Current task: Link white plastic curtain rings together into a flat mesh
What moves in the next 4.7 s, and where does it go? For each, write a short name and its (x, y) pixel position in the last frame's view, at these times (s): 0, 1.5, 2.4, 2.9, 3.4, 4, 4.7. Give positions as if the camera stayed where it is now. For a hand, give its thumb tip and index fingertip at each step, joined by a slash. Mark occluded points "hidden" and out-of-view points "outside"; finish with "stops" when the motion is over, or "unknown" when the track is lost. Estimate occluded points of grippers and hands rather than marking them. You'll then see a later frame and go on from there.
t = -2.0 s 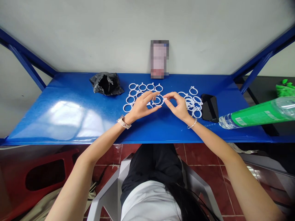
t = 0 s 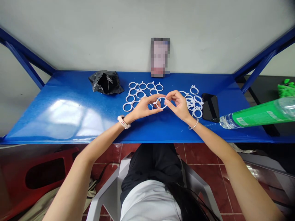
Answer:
white plastic curtain ring: (161, 103) (158, 102) (159, 103) (160, 106) (160, 110) hidden hidden
white plastic curtain ring: (183, 95) (183, 95) (183, 95) (183, 95) (183, 95) (181, 94) (166, 98)
left hand: (165, 110)/(166, 96) (163, 106)/(157, 101) (162, 100)/(157, 107) (161, 104)/(154, 112) (159, 105)/(157, 105) (159, 111)/(164, 106) (156, 106)/(159, 98)
right hand: (164, 100)/(166, 99) (159, 105)/(161, 106) (162, 100)/(163, 104) (161, 103)/(163, 107) (161, 105)/(163, 108) (178, 95)/(182, 91) (163, 102)/(163, 93)

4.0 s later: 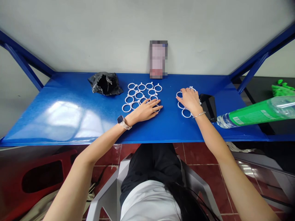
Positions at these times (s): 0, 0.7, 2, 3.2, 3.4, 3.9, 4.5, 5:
white plastic curtain ring: (180, 95) (164, 98) (158, 98) stops
left hand: (158, 112)/(163, 107) (155, 107)/(157, 99) (160, 101)/(160, 101) (162, 108)/(162, 94) stops
right hand: (177, 95)/(180, 92) (162, 103)/(162, 94) (163, 100)/(162, 97) (164, 102)/(165, 103) (164, 101)/(165, 103) (163, 101)/(163, 97) stops

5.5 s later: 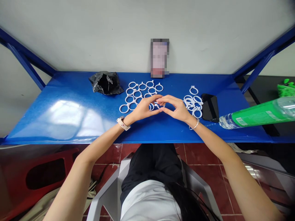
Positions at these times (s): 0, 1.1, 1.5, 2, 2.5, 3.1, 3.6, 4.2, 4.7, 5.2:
right hand: (161, 108)/(157, 103) (166, 101)/(165, 97) (165, 102)/(164, 96) (164, 102)/(164, 98) (164, 101)/(164, 101) (165, 101)/(166, 102) (164, 101)/(167, 103) (164, 101)/(166, 103) (164, 101)/(164, 98) (164, 101)/(163, 99)

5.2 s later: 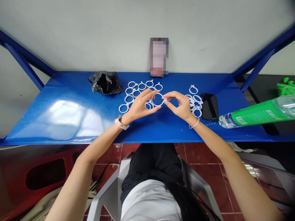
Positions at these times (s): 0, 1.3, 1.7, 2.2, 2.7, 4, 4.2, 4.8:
left hand: (161, 106)/(162, 93) (162, 107)/(162, 95) (162, 107)/(162, 95) (161, 105)/(162, 92) (159, 104)/(162, 92) (157, 100)/(158, 98) (158, 102)/(158, 102) (159, 108)/(162, 105)

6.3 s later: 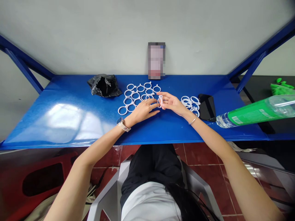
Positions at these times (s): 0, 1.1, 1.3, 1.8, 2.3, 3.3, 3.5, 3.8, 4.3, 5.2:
white plastic curtain ring: (161, 101) (156, 99) (156, 99) (155, 101) (155, 102) (156, 107) (156, 107) (157, 107) (157, 105) (156, 100)
left hand: (159, 110)/(160, 107) (155, 99)/(157, 99) (159, 107)/(158, 92) (160, 108)/(159, 96) (160, 109)/(158, 97) (161, 111)/(162, 102) (161, 111)/(161, 102) (161, 111)/(161, 103) (161, 110)/(161, 100) (159, 106)/(157, 94)
right hand: (160, 106)/(156, 94) (162, 100)/(157, 97) (161, 101)/(157, 98) (161, 102)/(158, 100) (161, 102)/(159, 101) (156, 109)/(155, 107) (156, 110)/(155, 107) (157, 109)/(155, 107) (160, 105)/(159, 105) (162, 101)/(159, 99)

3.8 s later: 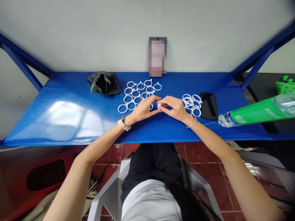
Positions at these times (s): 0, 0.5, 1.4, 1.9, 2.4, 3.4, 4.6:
white plastic curtain ring: (158, 105) (158, 103) (157, 98) (157, 99) (157, 99) (157, 100) (159, 102)
left hand: (162, 110)/(162, 101) (162, 109)/(162, 98) (160, 104)/(158, 92) (161, 105)/(160, 92) (161, 106)/(161, 93) (161, 106)/(161, 94) (161, 107)/(161, 96)
right hand: (158, 107)/(156, 105) (161, 103)/(160, 103) (163, 99)/(160, 97) (163, 99)/(159, 98) (163, 100)/(159, 98) (164, 100)/(161, 100) (161, 103)/(158, 102)

